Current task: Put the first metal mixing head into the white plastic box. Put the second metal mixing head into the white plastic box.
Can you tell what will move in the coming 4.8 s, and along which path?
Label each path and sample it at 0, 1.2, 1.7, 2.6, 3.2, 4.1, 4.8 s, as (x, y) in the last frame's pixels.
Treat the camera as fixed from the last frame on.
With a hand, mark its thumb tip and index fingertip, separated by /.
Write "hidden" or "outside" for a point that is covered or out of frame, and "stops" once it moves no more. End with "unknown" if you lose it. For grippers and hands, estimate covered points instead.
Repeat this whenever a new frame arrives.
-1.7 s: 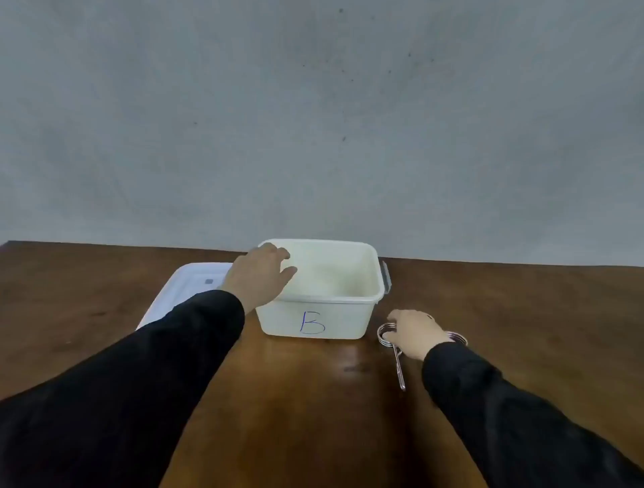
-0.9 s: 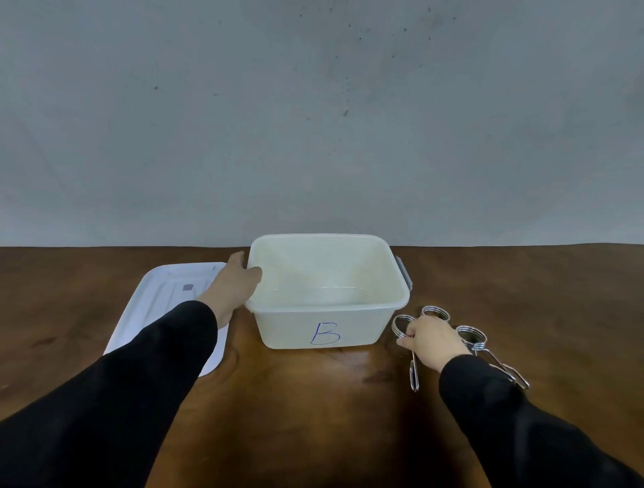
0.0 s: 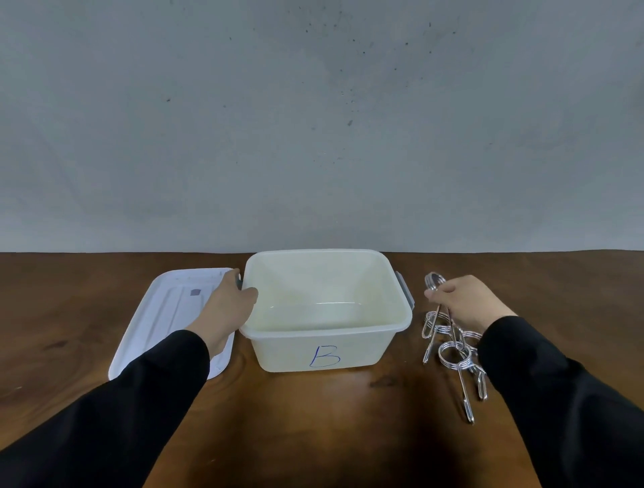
metal spring-coil mixing head: (441, 304) (278, 336) (287, 349) stops
metal spring-coil mixing head: (458, 365) (458, 365) (458, 365) (458, 365) (448, 348) (448, 307) (293, 325)
left hand: (248, 290)/(237, 268) (259, 276)/(269, 271) (255, 279)/(268, 275) (256, 276)/(268, 274) (257, 275)/(270, 275) (255, 277)/(269, 274) (256, 288)/(270, 283)
right hand: (428, 293)/(438, 311) (274, 337)/(280, 321) (297, 261)/(319, 279) (434, 319)/(438, 325) (428, 310)/(434, 314) (451, 297)/(461, 309) (292, 319)/(310, 322)

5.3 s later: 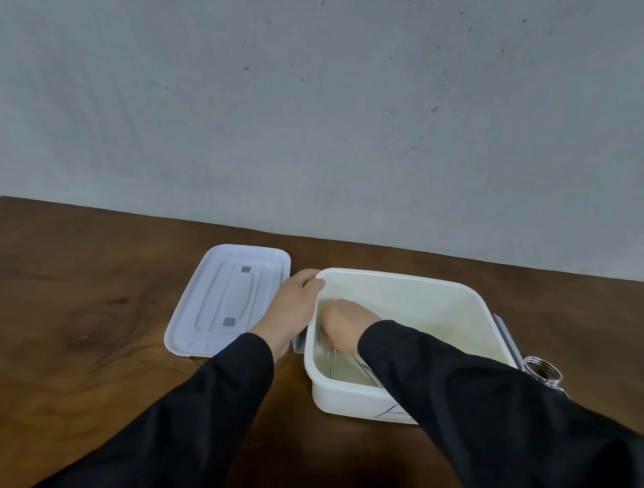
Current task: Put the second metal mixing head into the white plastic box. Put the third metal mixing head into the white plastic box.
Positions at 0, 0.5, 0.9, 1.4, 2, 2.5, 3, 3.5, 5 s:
metal spring-coil mixing head: (545, 375) (545, 375) (545, 375) (549, 384) (519, 286) (410, 351) (416, 357) stops
metal spring-coil mixing head: (533, 361) (533, 361) (533, 361) (533, 361) (533, 361) (533, 361) (533, 361) (497, 317) (417, 345)
left hand: (317, 274)/(328, 270) (317, 277)/(331, 274) (326, 279)/(337, 283) (329, 280)/(340, 290) (326, 281)/(337, 285) (325, 279)/(336, 280) (325, 279)/(336, 281) (325, 281)/(334, 283) (325, 276)/(334, 283)
right hand: (328, 330)/(330, 327) (334, 320)/(339, 333) (512, 278)/(512, 287) (540, 381)/(551, 391) (495, 269)/(511, 289) (407, 338)/(418, 341) (504, 260)/(508, 278) (495, 326)/(498, 337) (397, 338)/(419, 336)

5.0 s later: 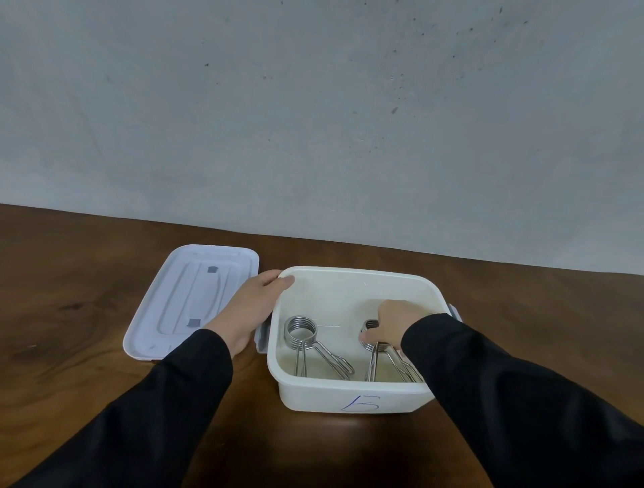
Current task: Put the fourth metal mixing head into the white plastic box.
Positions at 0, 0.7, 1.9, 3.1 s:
pale lavender plastic box lid: (194, 299) (194, 297) (366, 317) (365, 325)
left hand: (288, 272)/(299, 280) (234, 335)/(235, 324) (294, 287)/(294, 288) (290, 304)/(266, 271)
right hand: (362, 331)/(383, 328) (353, 286)/(374, 312) (441, 311)/(437, 328) (445, 321)/(436, 309)

